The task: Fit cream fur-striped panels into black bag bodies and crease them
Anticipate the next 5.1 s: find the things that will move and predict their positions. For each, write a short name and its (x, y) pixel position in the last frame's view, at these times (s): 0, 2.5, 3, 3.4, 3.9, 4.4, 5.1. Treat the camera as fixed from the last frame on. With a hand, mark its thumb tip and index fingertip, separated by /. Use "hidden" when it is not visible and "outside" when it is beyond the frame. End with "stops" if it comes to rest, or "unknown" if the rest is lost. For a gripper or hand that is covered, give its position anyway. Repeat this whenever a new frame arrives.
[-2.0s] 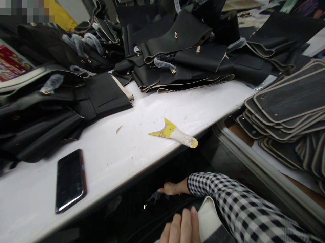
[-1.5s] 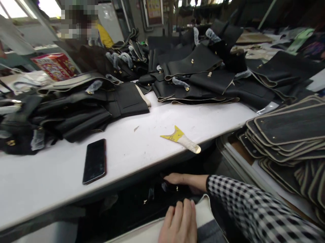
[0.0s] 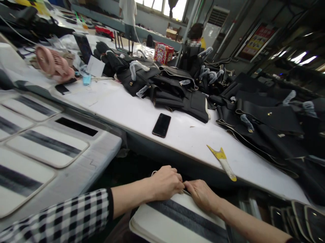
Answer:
black bag body with cream striped panel: (180, 219) (167, 208) (186, 218) (189, 213) (194, 222) (188, 224) (194, 228)
left hand: (183, 191)/(179, 192) (161, 168)/(160, 172) (168, 182)/(166, 179) (170, 179)/(163, 183) (187, 203)/(187, 199) outside outside
right hand: (185, 183)/(187, 196) (161, 176)/(156, 171) (192, 193)/(183, 184) (214, 202)/(203, 196) (214, 205)/(209, 192) outside outside

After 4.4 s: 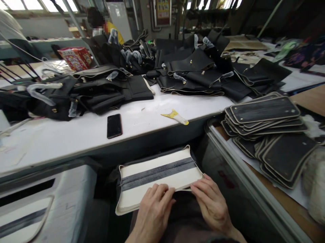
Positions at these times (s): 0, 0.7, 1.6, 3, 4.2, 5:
left hand: (170, 199)/(176, 191) (179, 187)/(181, 189) (182, 184)/(182, 189) (161, 197)/(163, 196) (128, 208)/(134, 206) (130, 206)/(129, 206)
right hand: (199, 193)/(190, 189) (198, 187)/(196, 185) (197, 181)/(197, 184) (183, 197)/(181, 186) (158, 208)/(153, 200) (146, 211)/(139, 205)

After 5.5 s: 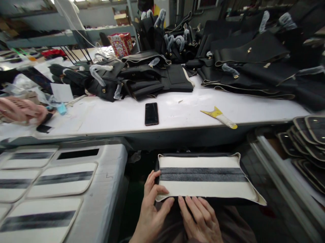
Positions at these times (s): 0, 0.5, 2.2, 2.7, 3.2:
black bag body with cream striped panel: (203, 175) (200, 175) (215, 179) (221, 178) hidden
yellow forked creasing tool: (219, 117) (219, 117) hidden hidden outside
left hand: (167, 198)/(166, 196) (172, 194)/(174, 176) (257, 215)/(279, 198) (307, 211)/(269, 200) unknown

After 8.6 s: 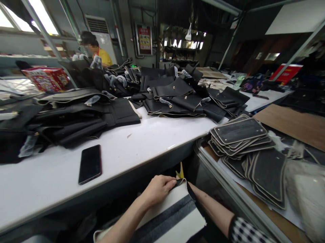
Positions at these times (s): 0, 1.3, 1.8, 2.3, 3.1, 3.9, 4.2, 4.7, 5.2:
black bag body with cream striped panel: (162, 219) hidden hidden (161, 227) (171, 213) (176, 211) (177, 208) (177, 207) (168, 215)
yellow forked creasing tool: hidden hidden hidden (192, 174) (193, 178) (192, 183) (192, 183) (192, 185) (190, 192)

